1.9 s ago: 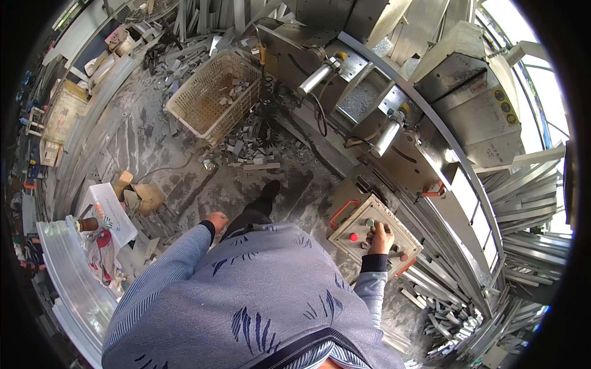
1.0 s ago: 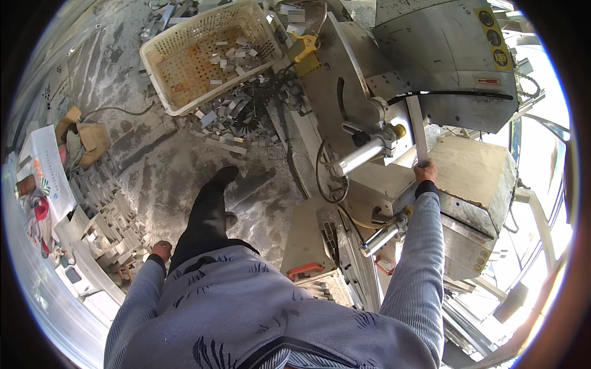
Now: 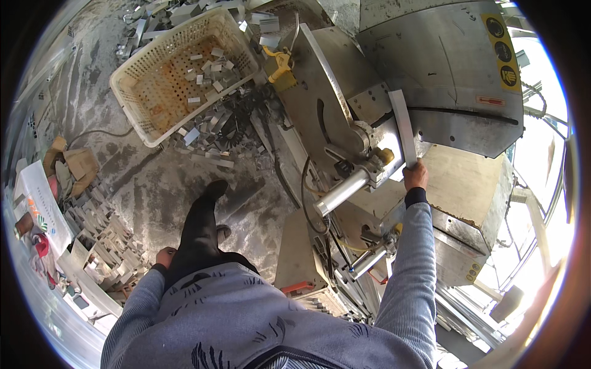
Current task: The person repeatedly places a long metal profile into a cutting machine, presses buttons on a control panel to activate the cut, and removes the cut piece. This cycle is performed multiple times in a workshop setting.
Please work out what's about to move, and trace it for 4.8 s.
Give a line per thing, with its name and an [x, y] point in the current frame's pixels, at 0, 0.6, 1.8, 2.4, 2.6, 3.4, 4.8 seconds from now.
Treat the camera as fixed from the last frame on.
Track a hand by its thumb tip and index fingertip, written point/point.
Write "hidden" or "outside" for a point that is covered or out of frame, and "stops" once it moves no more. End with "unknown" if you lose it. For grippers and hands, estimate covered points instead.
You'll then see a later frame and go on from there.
long aluminium profile: [405, 132] [405, 132] outside stops
left hand: [177, 252]/[175, 252] [181, 251]/[179, 251] [176, 244]/[175, 238] [178, 242]/[179, 236] [174, 245]/[177, 236] [179, 244]/[181, 235] [184, 237]/[184, 233]
right hand: [409, 169]/[413, 164] [407, 169]/[413, 163] [297, 308]/[307, 307] [298, 299]/[299, 302] [303, 309]/[306, 309] [298, 309]/[313, 309] [299, 307]/[314, 308]

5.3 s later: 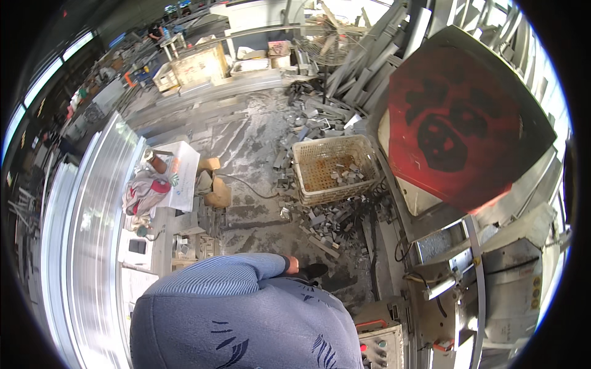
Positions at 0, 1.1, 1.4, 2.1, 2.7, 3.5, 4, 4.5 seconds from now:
left hand: [296, 271]/[293, 270] [286, 267]/[282, 268] [285, 267]/[279, 267] [285, 269]/[280, 269] [287, 270]/[283, 269] [287, 271]/[284, 272] [286, 272]/[283, 273] [282, 274]/[278, 272]
right hand: [365, 362]/[378, 367] [374, 305]/[386, 305] [373, 304]/[384, 305] [376, 308]/[382, 310] [377, 323]/[378, 326] [376, 335]/[374, 339] [375, 340]/[372, 343] [368, 355]/[364, 358]

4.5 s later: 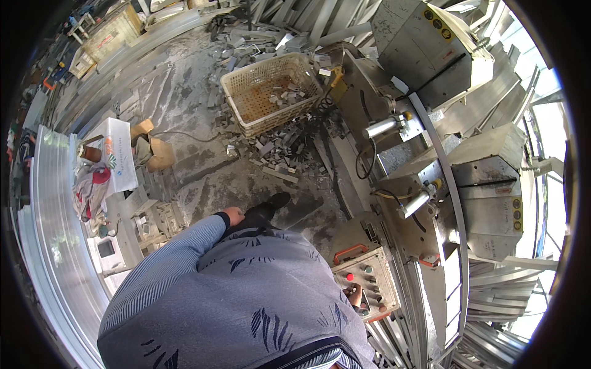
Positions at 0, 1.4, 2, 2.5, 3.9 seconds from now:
small aluminium offcut: [400, 85] [400, 87] [392, 91] [380, 81] [317, 65]
left hand: [245, 218]/[241, 217] [235, 217]/[234, 219] [254, 216]/[253, 219] [258, 220]/[256, 224] [260, 244]/[260, 246]
right hand: [357, 282]/[355, 286] [410, 97]/[412, 96] [390, 90]/[394, 86] [378, 87]/[383, 84] [321, 67]/[328, 60]

